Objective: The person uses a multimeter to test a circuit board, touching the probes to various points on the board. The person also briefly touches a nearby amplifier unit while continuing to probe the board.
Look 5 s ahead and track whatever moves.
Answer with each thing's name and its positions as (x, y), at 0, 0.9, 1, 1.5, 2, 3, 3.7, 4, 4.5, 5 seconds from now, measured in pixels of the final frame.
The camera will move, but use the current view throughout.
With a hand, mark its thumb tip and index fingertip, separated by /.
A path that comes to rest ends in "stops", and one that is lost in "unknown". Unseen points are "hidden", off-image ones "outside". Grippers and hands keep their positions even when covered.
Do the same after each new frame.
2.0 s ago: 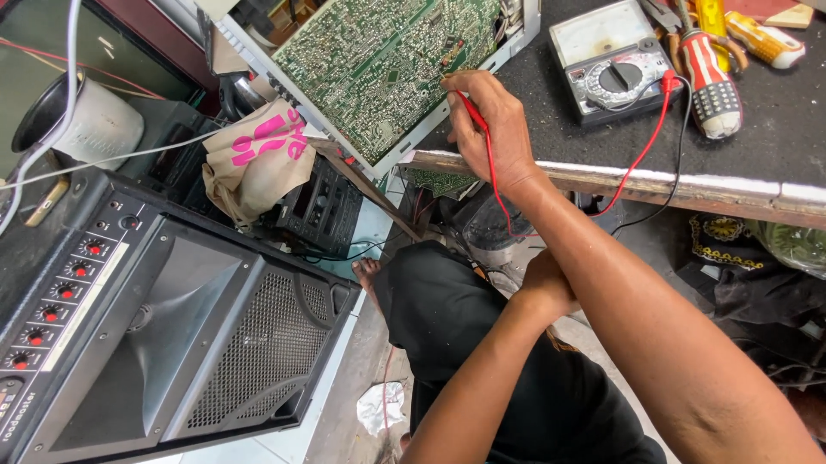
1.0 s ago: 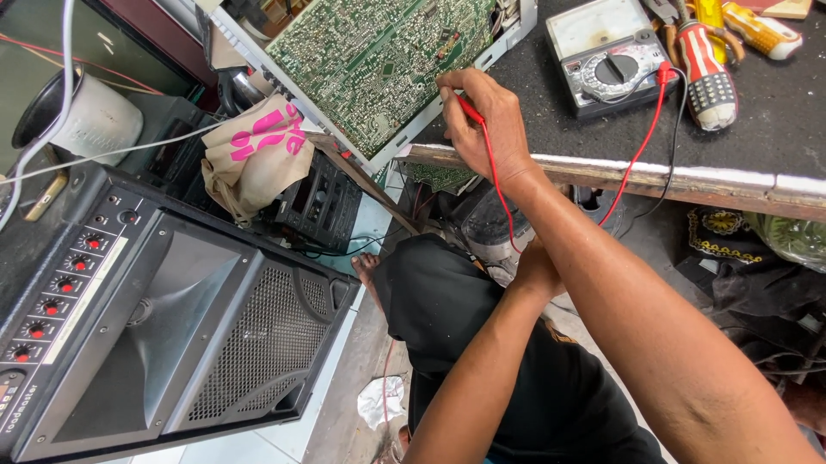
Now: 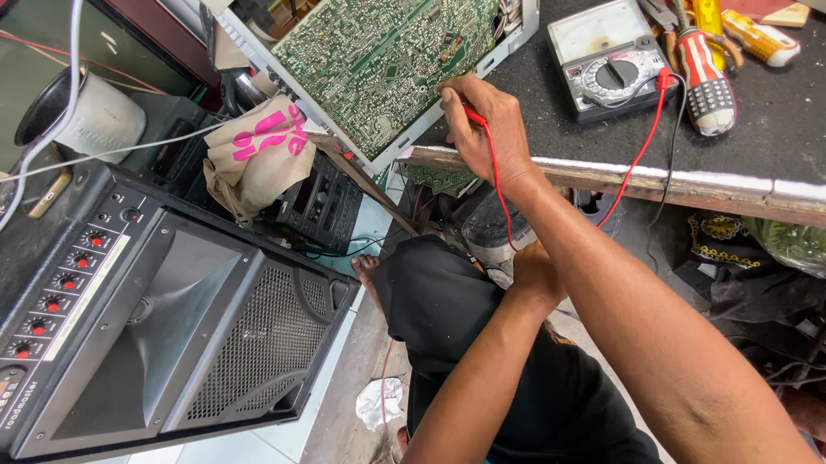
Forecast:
right hand: (448, 89)/(440, 101) (442, 92)/(461, 133) (442, 93)/(462, 133) (443, 94)/(458, 132) (438, 95)/(445, 133) (435, 97)/(437, 135) stops

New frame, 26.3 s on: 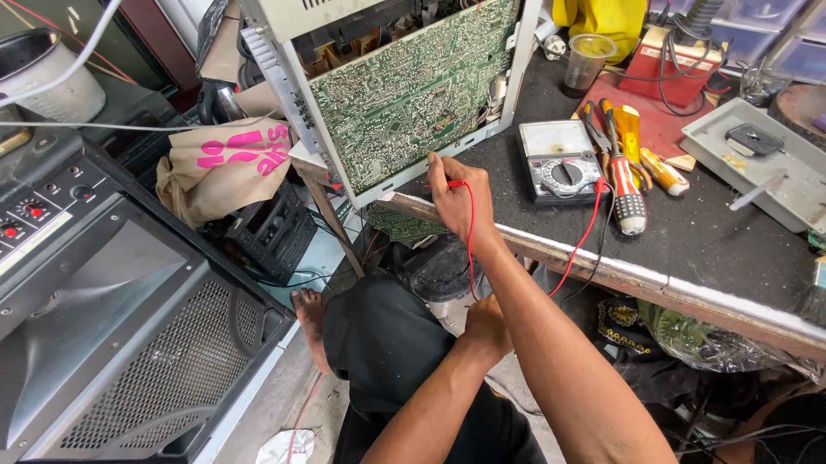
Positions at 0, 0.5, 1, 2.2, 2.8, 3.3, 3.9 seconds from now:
red multimeter probe with lead: (453, 184) (453, 185) (453, 180) (621, 277) (627, 352) (627, 363) (652, 250)
black multimeter probe with lead: hidden hidden hidden hidden (525, 383) (552, 402) (538, 388)
right hand: (430, 156)/(431, 188) (431, 157)/(430, 189) (427, 158)/(429, 188) (618, 255)/(559, 262) (596, 322)/(595, 316) (600, 335)/(601, 333) (625, 199)/(621, 200)

